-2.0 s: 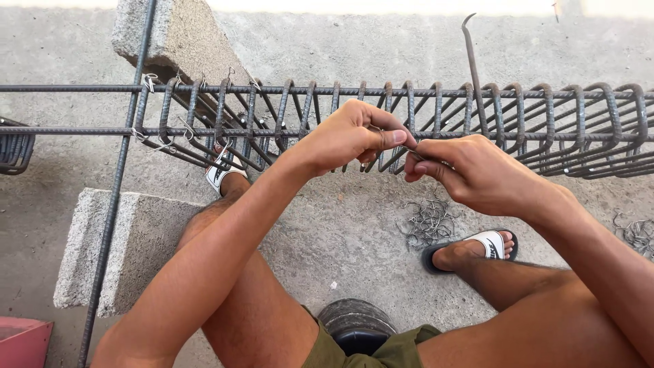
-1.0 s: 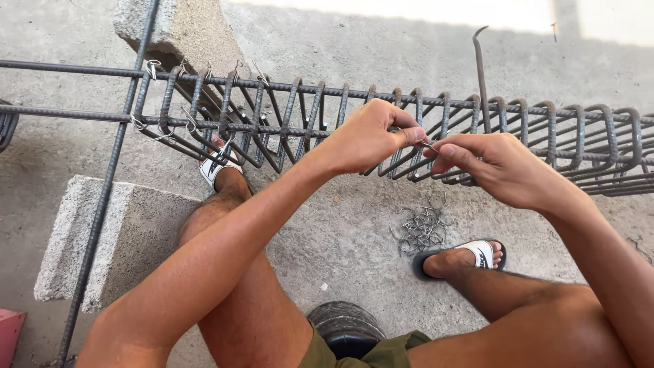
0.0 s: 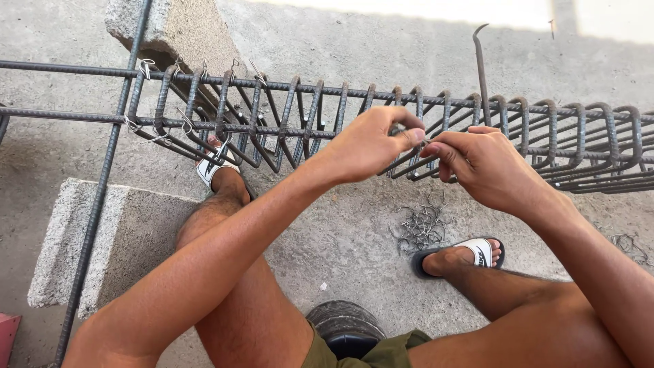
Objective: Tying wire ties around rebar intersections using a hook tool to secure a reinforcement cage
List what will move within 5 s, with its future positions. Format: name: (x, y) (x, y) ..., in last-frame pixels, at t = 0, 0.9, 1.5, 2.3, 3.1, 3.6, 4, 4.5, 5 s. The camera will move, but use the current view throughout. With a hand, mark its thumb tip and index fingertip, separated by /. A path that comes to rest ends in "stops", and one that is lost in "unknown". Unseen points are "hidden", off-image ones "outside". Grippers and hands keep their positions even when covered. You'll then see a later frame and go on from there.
thin tie wire: (425, 141) (419, 124) (412, 149) (405, 166) (431, 145) (426, 162) (421, 163) (429, 142) (428, 153)
left hand: (418, 138)/(419, 133) (390, 121)/(397, 107) (379, 155)/(376, 166) (389, 164)/(396, 193) (423, 135)/(416, 145) (419, 147)/(385, 178) (415, 152)/(390, 186) (410, 120)/(400, 158) (410, 140)/(402, 165)
right hand: (430, 151)/(433, 168) (442, 149)/(425, 157) (433, 166)/(427, 177) (408, 161)/(411, 207) (436, 157)/(431, 173) (451, 173)/(436, 184) (444, 175)/(438, 185) (448, 162)/(448, 157) (453, 168)/(449, 166)

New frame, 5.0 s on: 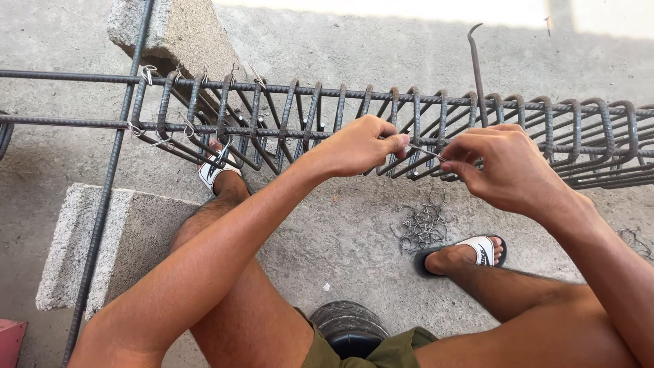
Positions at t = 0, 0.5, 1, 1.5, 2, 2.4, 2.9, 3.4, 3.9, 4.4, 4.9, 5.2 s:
thin tie wire: (425, 151) (489, 243) (483, 231) (407, 205) (321, 176) (286, 171) (281, 154) (289, 151) stops
left hand: (408, 139)/(400, 164) (314, 94)/(312, 105) (228, 96)/(235, 107) (240, 95)/(247, 97) (246, 84)/(245, 84) (260, 99)/(263, 106) (264, 122)/(270, 127) (275, 138)/(274, 141) (286, 113)/(275, 125) (278, 114)/(277, 120) (274, 120)/(275, 125) (275, 119)/(274, 126)
right hand: (451, 166)/(447, 164) (512, 248)/(514, 252) (517, 239)/(519, 238) (436, 251)/(436, 247) (332, 204)/(331, 205) (287, 190)/(288, 188) (288, 169)/(285, 165) (299, 162)/(296, 161) stops

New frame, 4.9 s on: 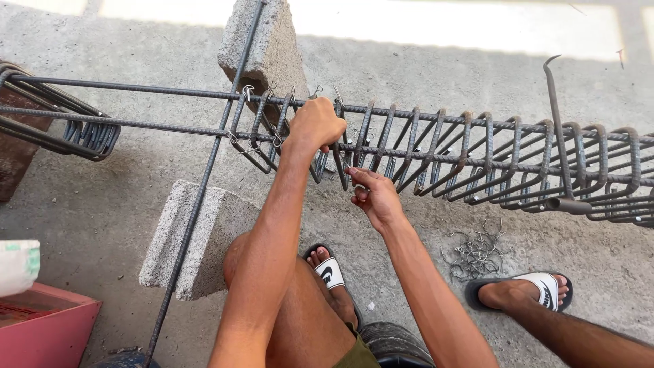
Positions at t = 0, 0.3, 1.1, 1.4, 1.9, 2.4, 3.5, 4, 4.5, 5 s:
metal tying hook tool: (560, 136) (560, 136) (560, 136) (560, 136) (560, 136) (560, 136) (564, 135) (526, 159) (391, 201) (394, 194)
thin tie wire: (344, 156) (343, 157) (351, 160) (360, 158) (353, 158) (359, 157) (357, 144) (350, 150) (352, 148) (362, 145)
left hand: (331, 130)/(330, 135) (332, 129)/(329, 135) (326, 138)/(328, 136) (340, 145)/(345, 146) (341, 159)/(333, 136) (366, 160)/(336, 135) (345, 134)/(343, 139) (347, 149)/(333, 136) (349, 146)/(346, 143) (354, 141)/(349, 137)
right hand: (351, 170)/(348, 168) (350, 171)/(347, 169) (355, 166)/(353, 172) (349, 164)/(348, 167) (356, 162)/(355, 166) (365, 162)/(357, 169) (564, 180)/(573, 171) (559, 196)/(560, 182) (446, 255)/(417, 212) (440, 247)/(422, 210)

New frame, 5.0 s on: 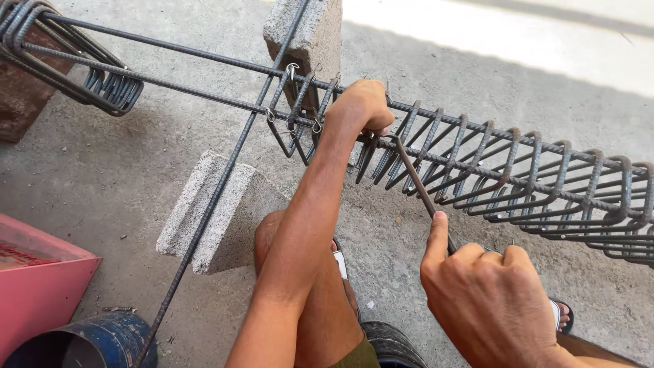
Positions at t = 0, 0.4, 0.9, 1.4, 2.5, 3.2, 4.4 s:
metal tying hook tool: (422, 190) (419, 189) (412, 191) (410, 191) (405, 192) (396, 192) (393, 216)
thin tie wire: (386, 137) (383, 135) (382, 140) (380, 134) (380, 134) (378, 130) (369, 134)
left hand: (379, 132)/(374, 127) (380, 128)/(378, 118) (383, 130)/(381, 123) (381, 125)/(380, 123) (383, 129)/(378, 122) (385, 126)/(382, 120) (359, 122)/(367, 124)
right hand: (460, 251)/(446, 211) (451, 253)/(443, 205) (441, 262)/(435, 209) (435, 261)/(430, 208) (422, 247)/(424, 214) (416, 250)/(413, 214) (386, 274)/(405, 234)

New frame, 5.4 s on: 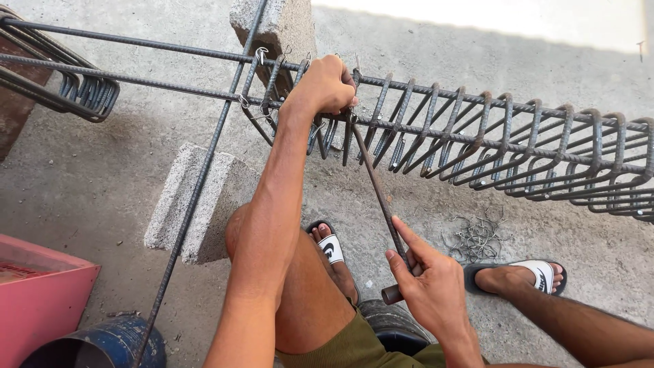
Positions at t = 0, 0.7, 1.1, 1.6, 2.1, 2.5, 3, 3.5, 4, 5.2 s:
metal tying hook tool: (385, 208) (383, 202) (386, 200) (371, 210) (369, 222) (396, 226) (391, 107) (369, 112) (363, 122) (356, 127)
thin tie wire: (353, 116) (352, 116) (347, 118) hidden hidden hidden (332, 104) stops
left hand: (354, 99)/(352, 99) (352, 96)/(345, 95) (346, 108)/(342, 107) (364, 140)/(331, 109) (337, 112)/(340, 109) (337, 113)/(339, 109) (338, 72)/(336, 77) (335, 72)/(333, 83) (338, 79)/(337, 92) (337, 72)/(331, 83)
right hand: (392, 258)/(397, 222) (401, 245)/(393, 221) (405, 240)/(397, 215) (390, 248)/(385, 219) (390, 262)/(383, 233) (415, 271)/(412, 238) (378, 166)/(394, 138) (352, 159)/(371, 137) (343, 164)/(364, 144) (338, 174)/(359, 154)

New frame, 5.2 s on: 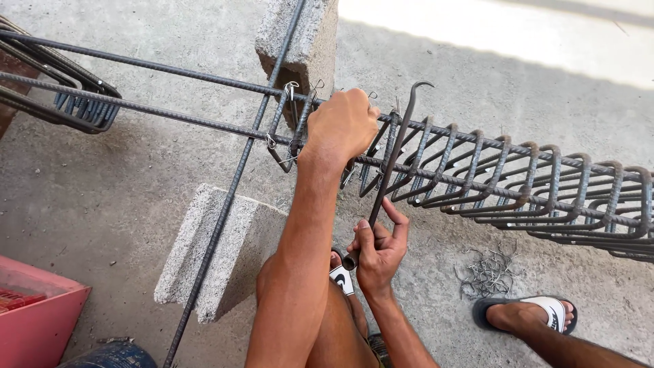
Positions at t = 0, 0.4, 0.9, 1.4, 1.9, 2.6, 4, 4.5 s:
metal tying hook tool: (388, 174) (427, 187) (567, 252) (646, 239) (630, 235) (619, 232) (571, 203) (569, 198)
thin tie wire: hidden hidden hidden hidden hidden hidden (493, 289) (490, 304)
left hand: (373, 116)/(362, 123) (372, 104)/(361, 121) (443, 167)/(408, 179) (449, 283)/(444, 277) (456, 277)/(442, 273) (450, 286)/(442, 287) (485, 286)/(478, 289) (477, 287)/(484, 295)
right hand: (366, 222)/(389, 202) (397, 234)/(421, 213) (558, 333)/(583, 288) outside outside/(652, 253) (644, 282)/(637, 245) (576, 254)/(571, 216) (575, 252)/(570, 212)

